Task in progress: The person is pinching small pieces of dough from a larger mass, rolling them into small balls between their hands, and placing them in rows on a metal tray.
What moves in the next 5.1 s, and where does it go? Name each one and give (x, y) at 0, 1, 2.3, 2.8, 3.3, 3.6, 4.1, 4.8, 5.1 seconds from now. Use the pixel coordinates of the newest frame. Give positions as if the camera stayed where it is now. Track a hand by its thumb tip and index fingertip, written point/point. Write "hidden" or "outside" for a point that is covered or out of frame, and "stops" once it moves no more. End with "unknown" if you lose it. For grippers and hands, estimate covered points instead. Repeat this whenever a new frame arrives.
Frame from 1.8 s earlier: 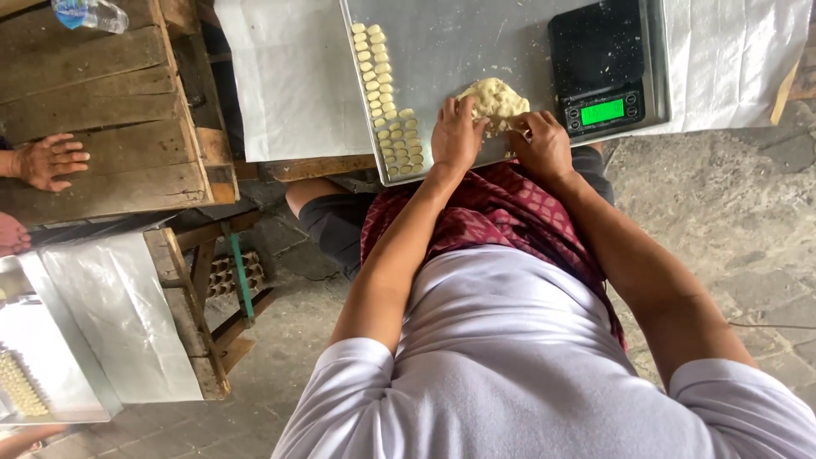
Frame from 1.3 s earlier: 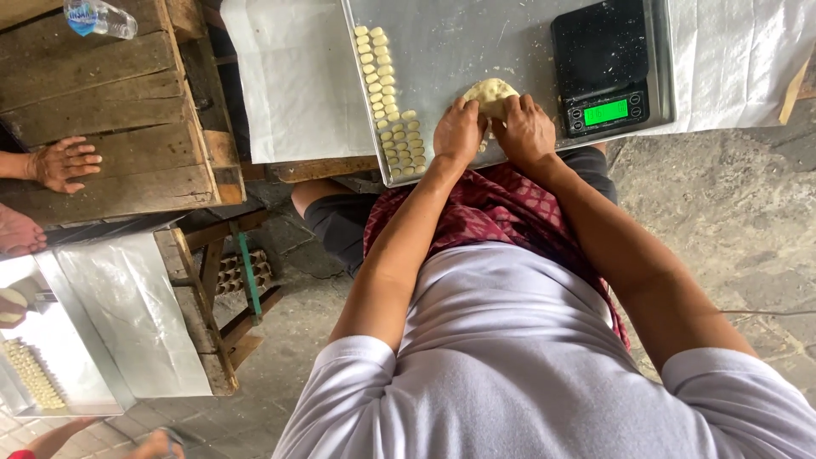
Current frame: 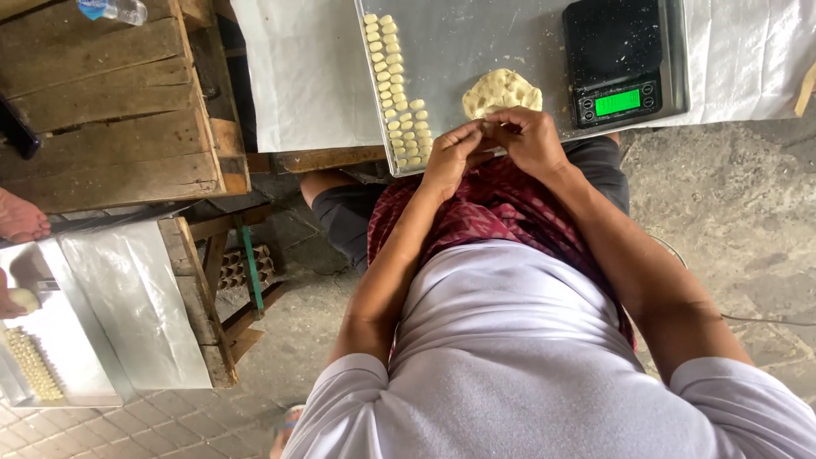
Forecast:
small pale dough piece: hidden (508, 120) (618, 57) (616, 60) (616, 60) (616, 60) (616, 60) (617, 58) (606, 62)
left hand: (482, 129)/(485, 119) (500, 124)/(503, 118) (492, 120)/(494, 117) (489, 136)/(486, 127) (481, 140)/(485, 130) (476, 138)/(481, 130) (471, 137)/(473, 127) stops
right hand: (486, 126)/(481, 116) (514, 120)/(512, 112) (638, 49)/(624, 37) (689, 98)/(689, 84) (688, 95)/(690, 81) (684, 76)/(685, 61) (654, 43)/(655, 31) (619, 51)/(632, 45) (611, 64)/(618, 55)

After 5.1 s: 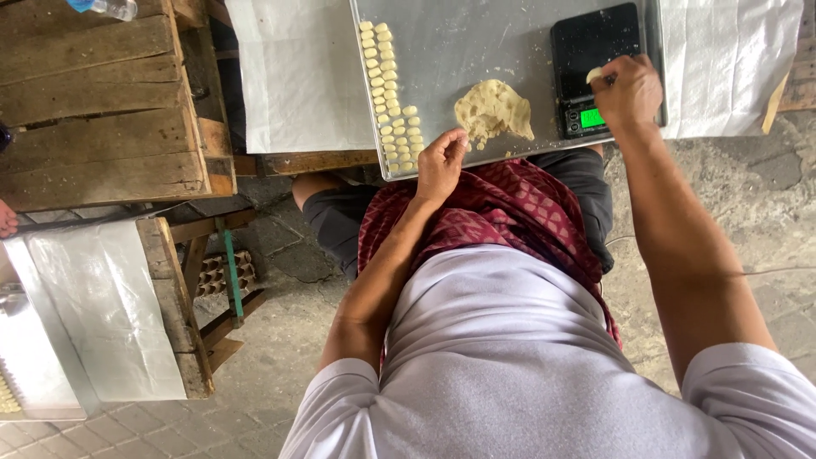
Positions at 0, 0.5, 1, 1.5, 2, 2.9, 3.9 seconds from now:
small pale dough piece: (593, 75) (553, 96) (497, 125) hidden hidden hidden hidden
left hand: (466, 141)/(468, 132) (476, 129)/(482, 127) (473, 126)/(481, 104) (403, 146)/(438, 81) (462, 185)/(462, 81) (437, 197)/(440, 76) (479, 232)/(467, 108)
right hand: (597, 78)/(604, 70) (486, 145)/(478, 137) (461, 135)/(472, 77) (445, 112)/(458, 29) (471, 115)/(495, 25) (497, 211)/(497, 91) (513, 165)/(532, 30)

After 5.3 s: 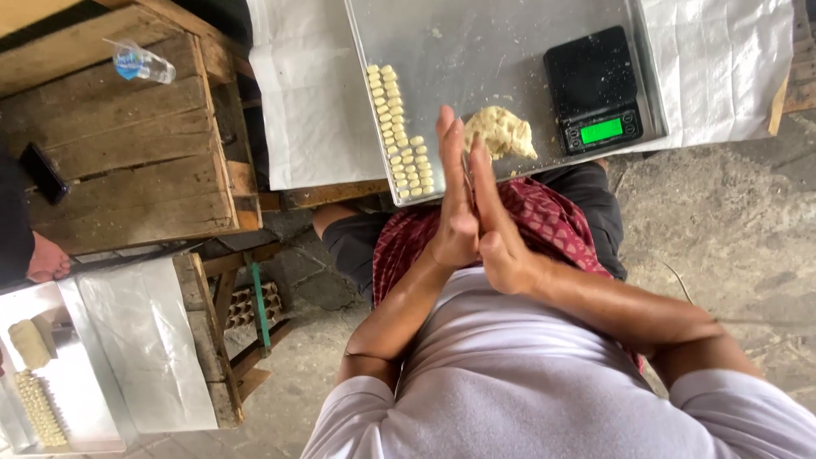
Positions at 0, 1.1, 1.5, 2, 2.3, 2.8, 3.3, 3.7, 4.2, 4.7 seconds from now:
left hand: (462, 235)/(455, 123) (442, 195)/(436, 99) (442, 191)/(440, 105) (421, 177)/(444, 106) (419, 164)/(435, 108) (419, 208)/(433, 126) (415, 215)/(426, 116) (406, 205)/(408, 115) (424, 191)/(424, 113) (414, 185)/(444, 121)
right hand: (486, 233)/(484, 148) (504, 189)/(502, 93) (489, 162)/(506, 59) (467, 151)/(475, 78) (456, 198)/(453, 120) (447, 190)/(459, 108) (471, 156)/(470, 68) (455, 212)/(461, 125) (457, 211)/(457, 138) (437, 179)/(452, 85)

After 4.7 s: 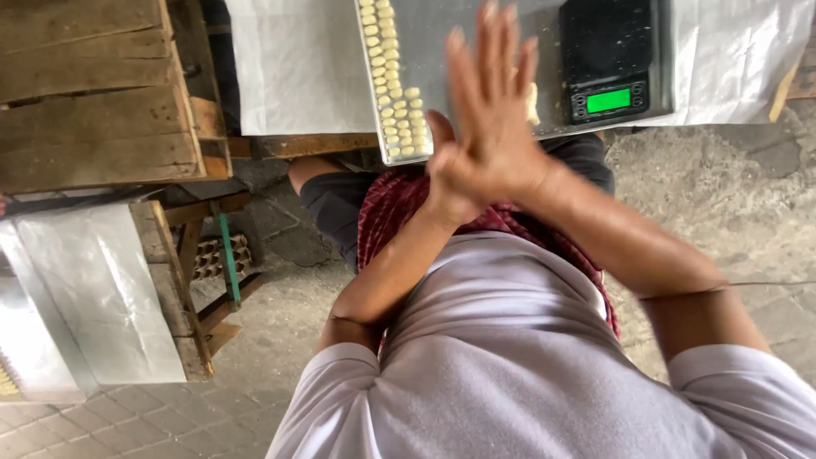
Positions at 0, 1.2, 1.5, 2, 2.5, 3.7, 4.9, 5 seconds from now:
left hand: (422, 144)/(462, 71) (426, 142)/(484, 67) (445, 119)/(534, 93) (443, 102)/(531, 90) (438, 111)/(526, 78) (428, 107)/(523, 90) (442, 103)/(517, 76) (437, 109)/(511, 82)
right hand: (451, 138)/(480, 27) (453, 202)/(458, 94) (442, 203)/(446, 91) (494, 175)/(502, 68) (482, 177)/(494, 84) (493, 118)/(503, 19) (432, 228)/(424, 129) (454, 196)/(461, 89)

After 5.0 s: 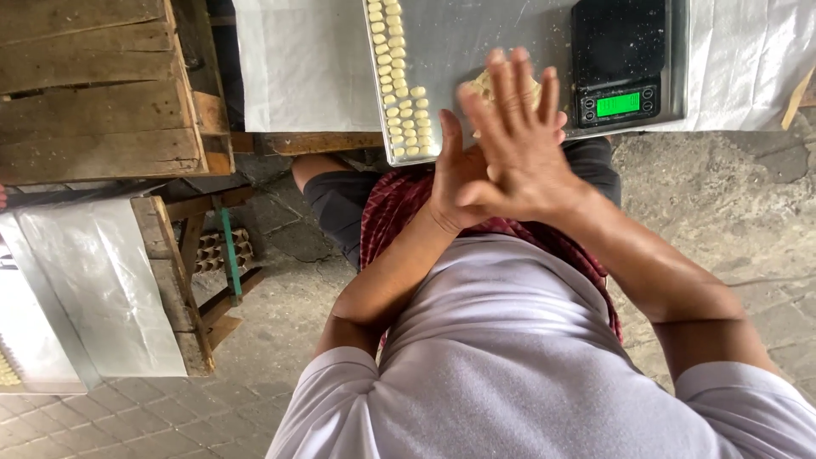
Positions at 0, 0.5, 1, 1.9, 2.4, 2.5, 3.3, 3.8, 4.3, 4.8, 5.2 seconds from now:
small pale dough piece: hidden (500, 164) (469, 126) (428, 78) (413, 80) stops
left hand: (442, 109)/(518, 81) (450, 111)/(530, 106) (501, 156)/(506, 121) (434, 174)/(431, 153) (414, 185)/(412, 165) (414, 181)/(412, 163) (487, 102)/(484, 88) (484, 96)/(480, 86) (508, 107)/(505, 106) (498, 114)/(498, 111) (489, 121)/(490, 115)
right hand: (458, 199)/(467, 89) (499, 173)/(499, 149) (501, 167)/(499, 141) (431, 80)/(434, 80) (414, 75)/(414, 76) (418, 74)/(415, 79) (488, 122)/(488, 103) (486, 127)/(488, 116) (510, 113)/(512, 108) (501, 122)/(508, 115) (516, 111)/(522, 110)

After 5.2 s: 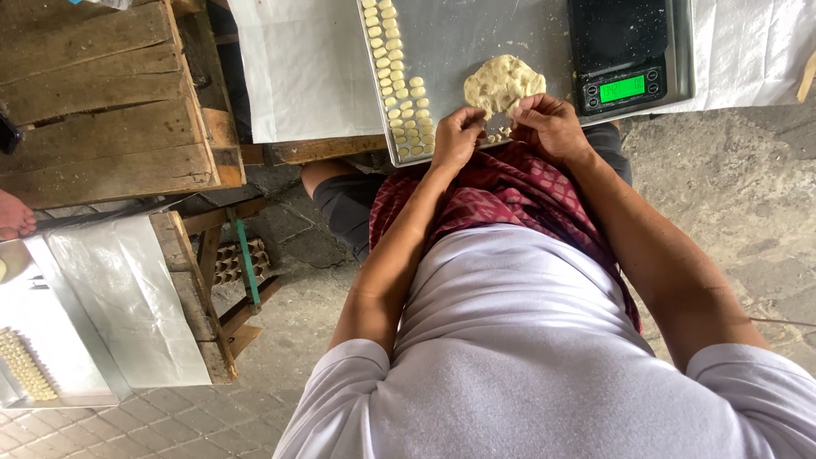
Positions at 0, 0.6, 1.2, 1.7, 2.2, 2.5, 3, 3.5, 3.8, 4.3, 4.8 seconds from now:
small pale dough piece: (514, 110) (500, 120) (493, 123) (488, 126) (611, 29) (623, 32) (623, 32) (623, 32) (623, 32) (624, 28) (497, 138)
left hand: (487, 119)/(488, 113) (498, 116)/(498, 112) (501, 127)/(504, 124) (487, 134)/(483, 102) (483, 129)/(483, 110) (483, 128)/(482, 111) (488, 134)/(487, 119) (488, 133)/(487, 119) (487, 132)/(486, 118) (487, 133)/(488, 118) (494, 123)/(492, 111)
right hand: (514, 107)/(520, 106) (497, 119)/(497, 108) (499, 129)/(499, 123) (503, 122)/(499, 115) (615, 24)/(624, 17) (668, 24)/(659, 19) (523, 134)/(523, 125) (523, 130)/(525, 122) (524, 128)/(525, 122) (624, 27)/(629, 22) (502, 129)/(496, 121)

